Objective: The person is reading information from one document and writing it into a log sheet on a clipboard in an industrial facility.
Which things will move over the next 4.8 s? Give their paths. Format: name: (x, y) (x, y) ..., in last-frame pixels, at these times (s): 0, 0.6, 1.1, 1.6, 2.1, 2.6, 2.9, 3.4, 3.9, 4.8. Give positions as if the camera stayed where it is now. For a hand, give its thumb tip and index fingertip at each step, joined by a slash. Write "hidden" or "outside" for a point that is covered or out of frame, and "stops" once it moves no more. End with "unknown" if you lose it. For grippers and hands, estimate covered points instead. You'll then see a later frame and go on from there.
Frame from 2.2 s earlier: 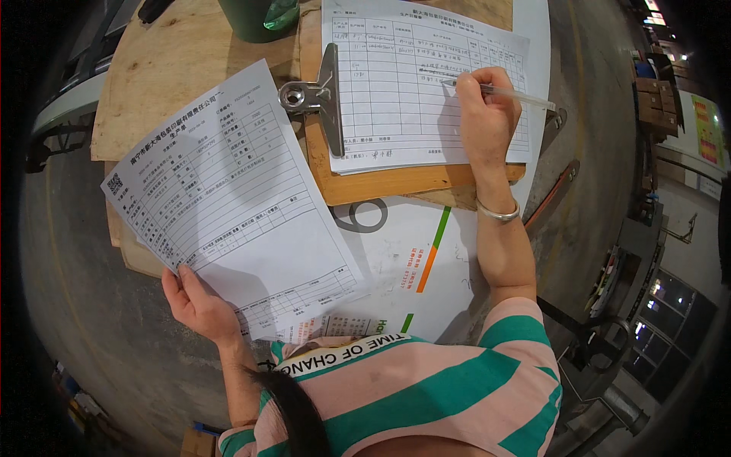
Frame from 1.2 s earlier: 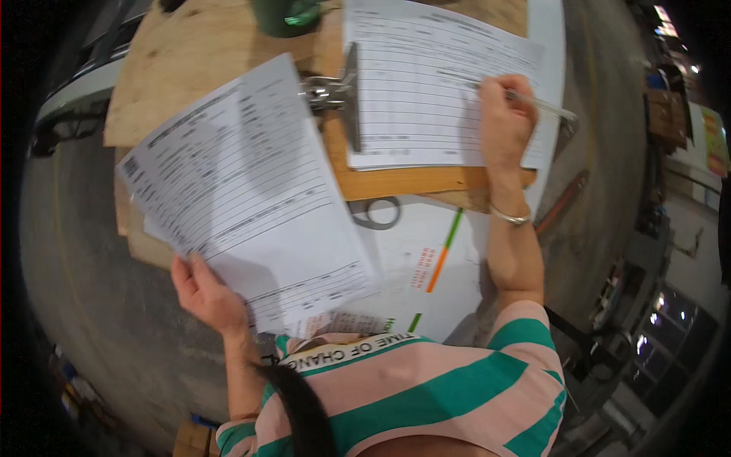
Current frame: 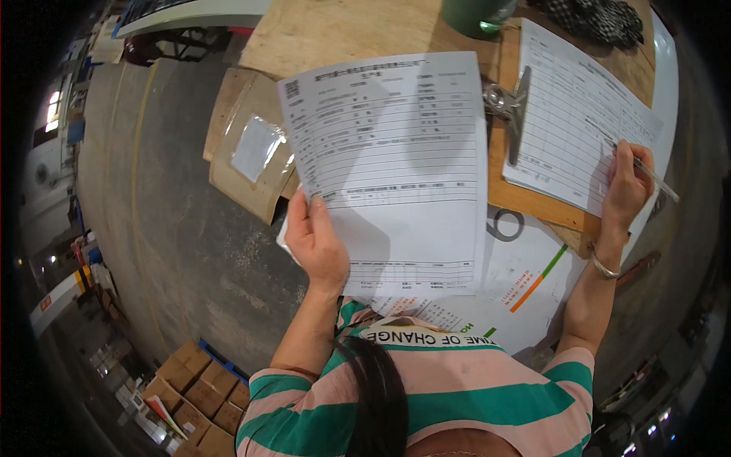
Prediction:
printed production order sheet with QR code: (394, 175) (372, 169) (371, 169) (370, 170) (371, 169) (372, 170) (371, 170) (374, 170) (377, 169) (389, 177)
clear pen: (648, 171) (633, 164) (631, 163) (632, 163) (634, 164) (635, 164) (635, 166) (636, 165) (637, 166) (643, 167)
left hand: (316, 201)/(314, 182) (299, 201)/(302, 188) unknown
right hand: (623, 140)/(621, 151) (611, 139)/(610, 146) (608, 139)/(607, 146) (609, 140)/(610, 147) (612, 140)/(612, 148) (612, 141)/(612, 149) (614, 142)/(614, 150) (614, 141)/(613, 149) (614, 142)/(615, 150) (623, 142)/(620, 150)

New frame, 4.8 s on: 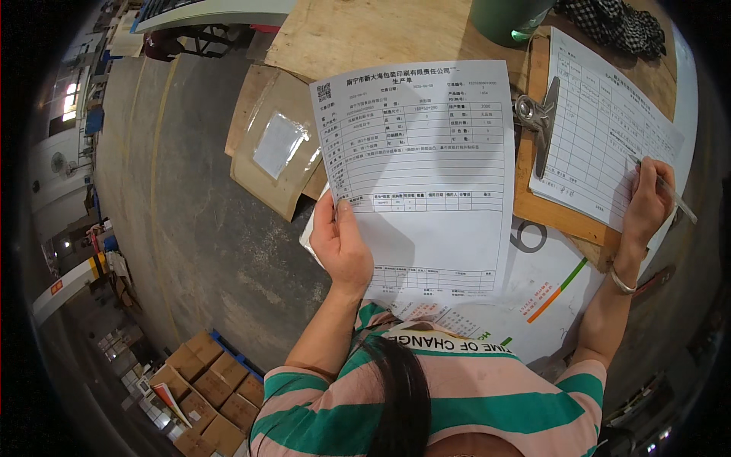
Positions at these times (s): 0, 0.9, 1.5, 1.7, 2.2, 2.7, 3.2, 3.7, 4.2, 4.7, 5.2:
printed production order sheet with QR code: (420, 182) (405, 173) (402, 174) (402, 174) (418, 175) (424, 178) (403, 173) stops
clear pen: (666, 186) (657, 186) (658, 186) (658, 187) (672, 200) (673, 194) (662, 187) (662, 187) (661, 186) (662, 187) (664, 191)
left hand: (344, 204)/(345, 185) (329, 202)/(331, 189) (328, 203)/(325, 188) (328, 204)/(326, 188) (338, 204)/(341, 199) (346, 203)/(344, 189) (328, 202)/(330, 189) stops

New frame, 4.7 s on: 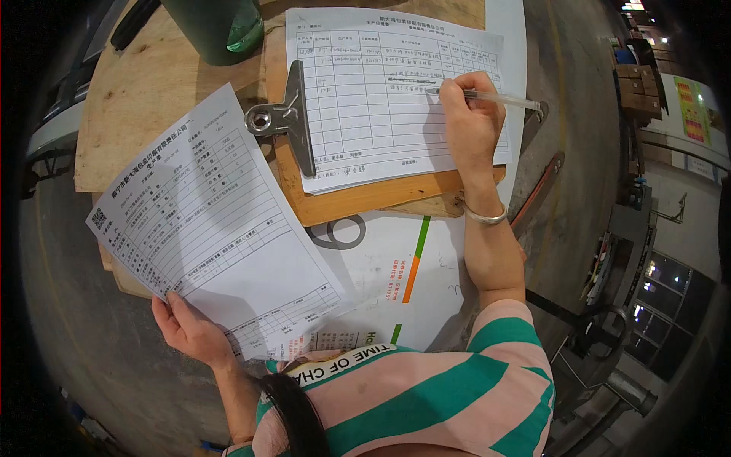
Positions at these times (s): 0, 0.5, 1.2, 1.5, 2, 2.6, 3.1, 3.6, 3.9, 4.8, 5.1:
clear pen: (487, 96) (491, 98) (490, 96) (490, 97) (490, 97) (490, 97) (491, 96) (489, 96) (491, 97) (498, 100) (519, 96)
right hand: (448, 84)/(451, 92) (452, 84)/(455, 92) (453, 84)/(456, 91) (453, 83)/(456, 91) (454, 83)/(457, 91) (453, 85)/(456, 93) (454, 84)/(456, 92) (453, 84)/(455, 91) (455, 83)/(457, 91) (466, 84)/(468, 90) (486, 77)/(487, 85)

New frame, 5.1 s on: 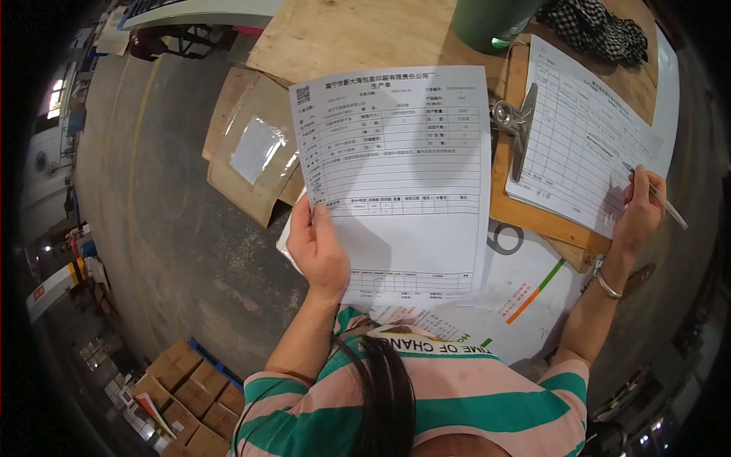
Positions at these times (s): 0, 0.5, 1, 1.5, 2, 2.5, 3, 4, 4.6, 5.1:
printed production order sheet with QR code: (396, 183) (378, 179) (371, 176) (374, 177) (374, 177) (374, 177) (376, 177) (374, 177) (375, 178) (389, 184)
clear pen: (658, 195) (640, 187) (639, 189) (638, 189) (640, 190) (640, 191) (641, 191) (642, 192) (641, 191) (650, 195)
left hand: (320, 207)/(317, 189) (303, 208)/(304, 197) (299, 205)/(302, 193) (301, 205)/(302, 192) (301, 206)/(300, 192) (300, 207)/(298, 191) (300, 206)/(305, 192) (301, 206)/(300, 192) (302, 207)/(305, 197) (315, 209)/(316, 187)
right hand: (642, 168)/(640, 174) (621, 163)/(621, 171) (621, 164)/(619, 172) (619, 164)/(619, 172) (619, 166)/(619, 174) (620, 167)/(619, 173) (620, 167)/(619, 173) (622, 169)/(621, 175) (625, 166)/(623, 173) (635, 169)/(631, 177)

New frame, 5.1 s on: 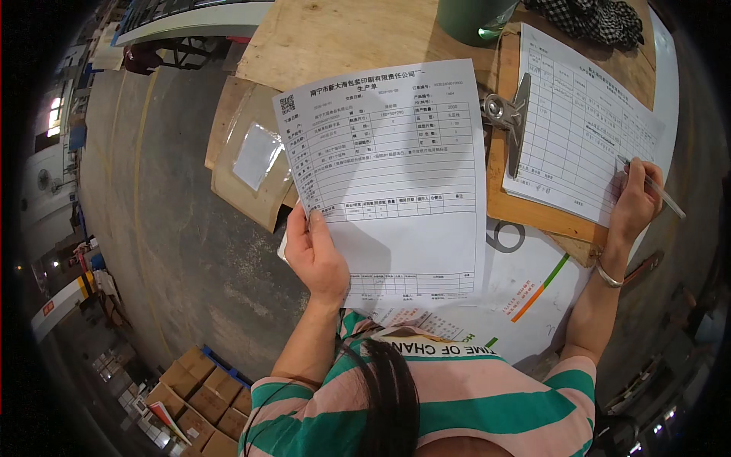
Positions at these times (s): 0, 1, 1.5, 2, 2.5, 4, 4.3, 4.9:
printed production order sheet with QR code: (387, 186) (370, 179) stops
clear pen: (654, 186) (647, 184) (648, 185) (649, 183) (650, 184) (650, 186) (650, 187) (672, 211)
left hand: (315, 215)/(315, 193) (301, 213)/(298, 198) stops
right hand: (639, 159)/(634, 168) (628, 160)/(627, 167) (627, 161)/(627, 168) (631, 160)/(630, 166) (632, 162)/(630, 168) (632, 163)/(630, 169) (631, 162)/(629, 169) (668, 180)/(665, 182)

